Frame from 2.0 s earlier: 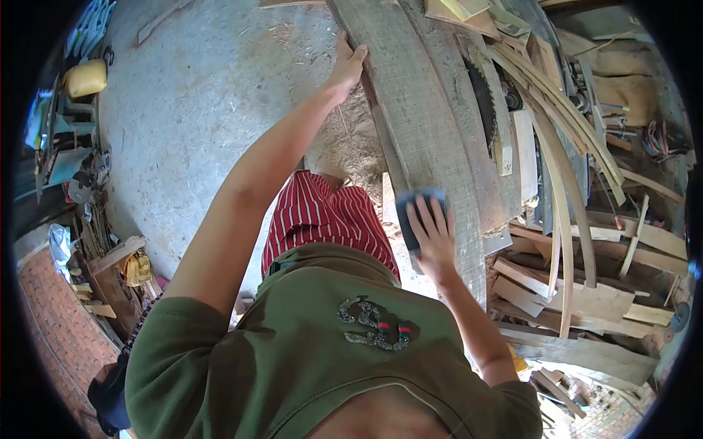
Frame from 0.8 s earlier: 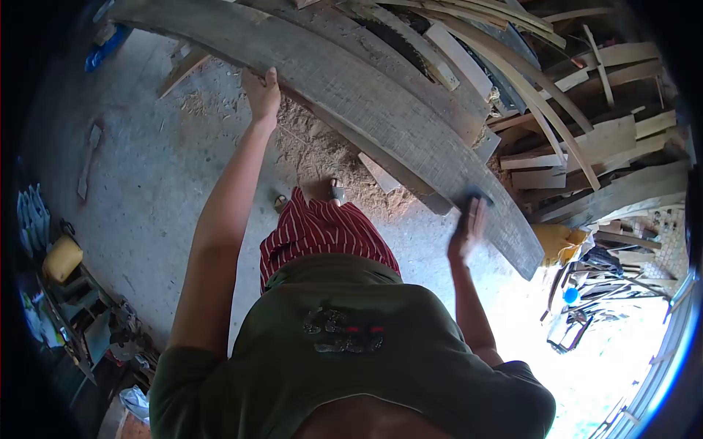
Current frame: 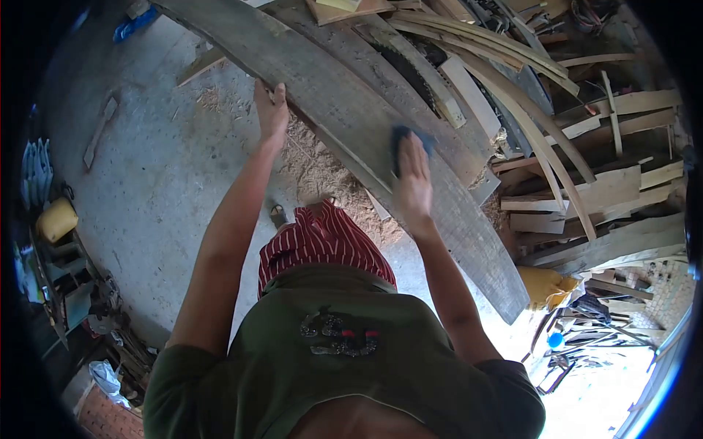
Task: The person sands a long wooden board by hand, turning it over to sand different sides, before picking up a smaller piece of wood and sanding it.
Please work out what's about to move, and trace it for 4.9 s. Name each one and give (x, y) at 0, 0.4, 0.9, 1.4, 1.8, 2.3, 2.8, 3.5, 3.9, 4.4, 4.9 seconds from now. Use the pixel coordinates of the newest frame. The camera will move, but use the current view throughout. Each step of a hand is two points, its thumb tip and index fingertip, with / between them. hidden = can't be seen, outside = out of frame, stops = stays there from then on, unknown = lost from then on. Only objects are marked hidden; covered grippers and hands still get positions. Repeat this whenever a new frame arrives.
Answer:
dark sandpaper sheet: (411, 147) (432, 194) (380, 163) (232, 34) (240, 49) (230, 46) (181, 13) (180, 9) outside outside outside
long weathered wooden board: (341, 104) (335, 108) (334, 93) (334, 93) (334, 93) (334, 93) (334, 93) (334, 93) (288, 71) (270, 69) (256, 57)
left hand: (284, 77)/(263, 70) (281, 84)/(260, 81) (257, 91)/(254, 85) (216, 73)/(221, 70) (200, 56)/(209, 53) (188, 62)/(198, 59) (185, 51)/(196, 48) (175, 34)/(185, 33) (164, 24)/(174, 24) (161, 15)/(174, 17) (156, 3)/(166, 4)
right hand: (404, 174)/(406, 139) (432, 214)/(422, 184) (387, 189)/(362, 157) (243, 63)/(226, 39) (249, 70)/(226, 50) (239, 63)/(216, 45) (190, 23)/(176, 15) (187, 16)/(171, 9) (150, 6)/outside outside outside

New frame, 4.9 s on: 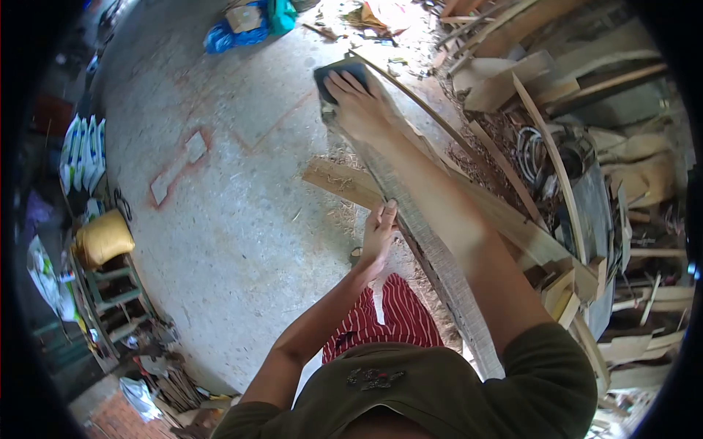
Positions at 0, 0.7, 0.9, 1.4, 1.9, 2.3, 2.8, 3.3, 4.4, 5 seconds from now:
dark sandpaper sheet: (341, 80) (437, 168) (481, 259) (512, 295) (523, 339) (521, 348) (525, 349) (499, 372) (513, 386) (524, 397)
long weathered wooden board: (456, 280) (461, 278) (457, 281) (451, 280) (453, 294) (456, 294) (461, 293) (465, 299) (469, 315) (486, 327)
left hand: (392, 201)/(398, 197) (392, 196)/(390, 192) (395, 195)/(387, 191) (433, 232)/(425, 222) (454, 250)/(448, 235) (449, 245)/(442, 231) (452, 249)/(441, 231) (446, 241)/(446, 227) (480, 298)/(467, 277) (523, 370)/(537, 363)
right hand: (340, 110)/(332, 82) (427, 195)/(436, 163) (466, 271)/(481, 244) (499, 307)/(512, 287) (510, 350)/(524, 335) (510, 364)/(523, 349) (518, 364)/(524, 351) (487, 385)/(504, 375) (502, 398)/(518, 389) (511, 404)/(526, 398)

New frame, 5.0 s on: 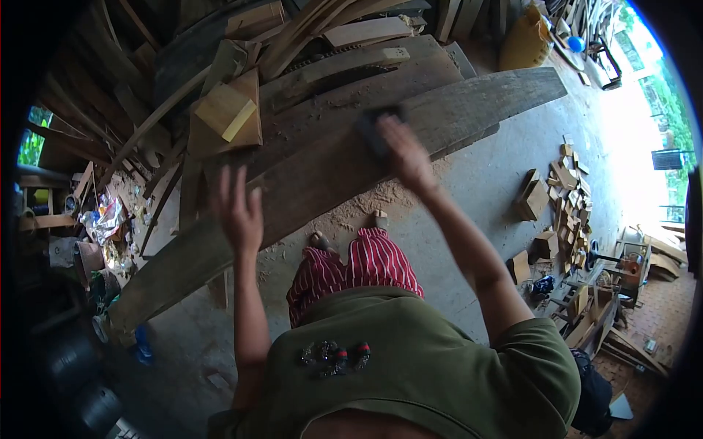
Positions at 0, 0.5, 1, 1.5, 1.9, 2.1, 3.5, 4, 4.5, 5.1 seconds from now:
dark sandpaper sheet: (380, 127) (393, 120) (394, 109) (378, 112) (430, 91) (379, 127) (397, 108) (406, 137) (493, 109) (525, 91)
left hand: (255, 192)/(241, 171) (319, 168)/(309, 143) (316, 167)/(309, 144) (313, 166)/(306, 146) (313, 165)/(305, 146) (306, 164)/(300, 147) (239, 224)/(224, 208) (241, 223)/(224, 206) (389, 151)/(383, 126) (388, 149)/(378, 127)
right hand: (394, 149)/(380, 125) (409, 138)/(394, 115) (407, 126)/(392, 106) (394, 124)/(379, 107) (426, 107)/(421, 91) (403, 136)/(387, 116) (389, 133)/(382, 110) (408, 159)/(398, 137) (488, 128)/(486, 109) (518, 105)/(517, 89)

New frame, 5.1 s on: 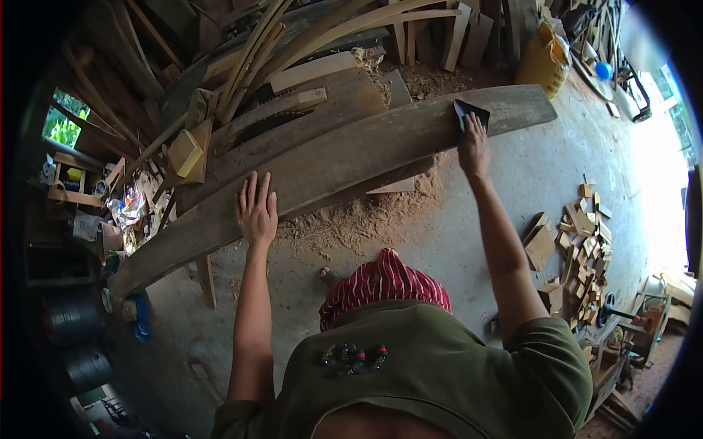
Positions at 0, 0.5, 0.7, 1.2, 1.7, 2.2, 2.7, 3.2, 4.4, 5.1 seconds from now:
dark sandpaper sheet: (471, 116) (463, 118) (465, 106) (317, 146) (329, 131) (386, 105) (390, 135) (325, 149) (236, 201) (248, 216)
long weathered wooden board: (302, 176) (302, 176) (302, 176) (302, 176) (287, 192) (312, 187) (294, 188) (278, 184) stops
left hand: (272, 194)/(267, 174) (271, 193)/(265, 174) (270, 193)/(264, 174) (268, 194)/(258, 177) (247, 210)/(234, 238) (247, 217)/(236, 239) (248, 223)/(238, 235) (250, 224)/(241, 236) (249, 229)/(239, 239) (230, 249)/(224, 248)
right hand: (461, 135)/(459, 115) (461, 138)/(453, 118) (464, 116)/(463, 104) (341, 153)/(318, 139) (344, 144)/(326, 134) (393, 117)/(381, 108) (403, 145)/(379, 144) (348, 153)/(315, 161) (259, 201)/(239, 207) (270, 217)/(245, 225)

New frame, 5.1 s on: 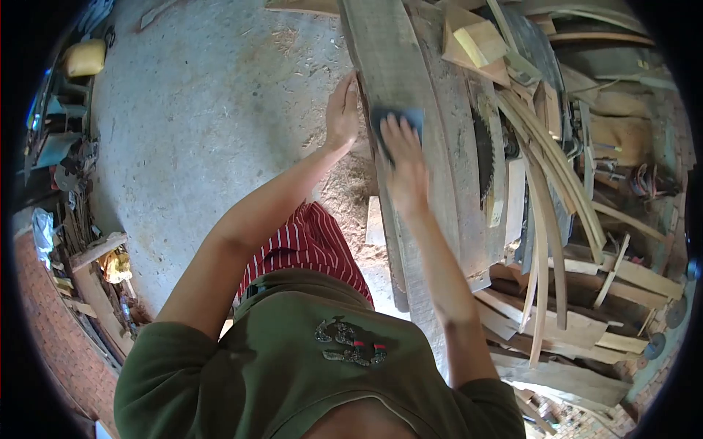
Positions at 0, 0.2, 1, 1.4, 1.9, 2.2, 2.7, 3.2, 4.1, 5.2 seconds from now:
dark sandpaper sheet: (397, 130) (400, 190) (362, 63) (400, 185) (403, 54) (413, 150) (432, 124) (425, 78) (438, 98) (465, 259)
left hand: (354, 86)/(356, 72) (347, 68)/(353, 62) (322, 42)/(328, 35) (344, 49)/(330, 41) (364, 53)/(348, 39) (364, 54)/(347, 39) (364, 54)/(347, 39) (365, 53)/(347, 38) (365, 54)/(348, 38) (395, 120)/(368, 96)
right hand: (389, 157)/(386, 124) (393, 205)/(387, 175) (361, 94)/(350, 64) (393, 205)/(386, 173) (393, 89)/(396, 57) (406, 165)/(406, 131) (416, 147)/(422, 112) (408, 101)/(415, 75) (422, 130)/(435, 99) (449, 272)/(465, 254)

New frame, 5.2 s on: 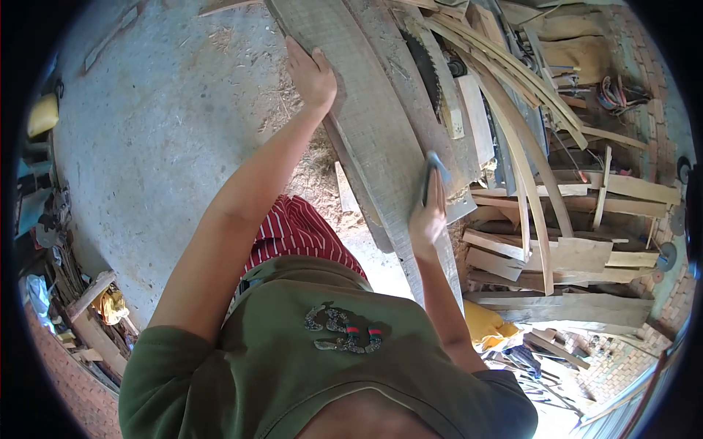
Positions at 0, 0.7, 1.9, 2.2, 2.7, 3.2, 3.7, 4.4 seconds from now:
dark sandpaper sheet: (436, 173) (398, 199) (388, 165) (357, 38) (392, 106) (417, 211) (428, 212) (418, 247)
left hand: (320, 48)/(291, 36) (327, 67)/(301, 50) (320, 70)/(299, 55) (321, 69)/(301, 53) (323, 69)/(301, 52) (360, 104)/(348, 80) (358, 102)/(357, 82) (358, 105)/(366, 89)
right hand: (423, 193)/(435, 168) (394, 224)/(392, 195) (388, 187)/(382, 153) (354, 65)/(352, 39) (381, 135)/(386, 101) (407, 229)/(416, 200) (417, 233)/(426, 207) (407, 261)/(418, 239)

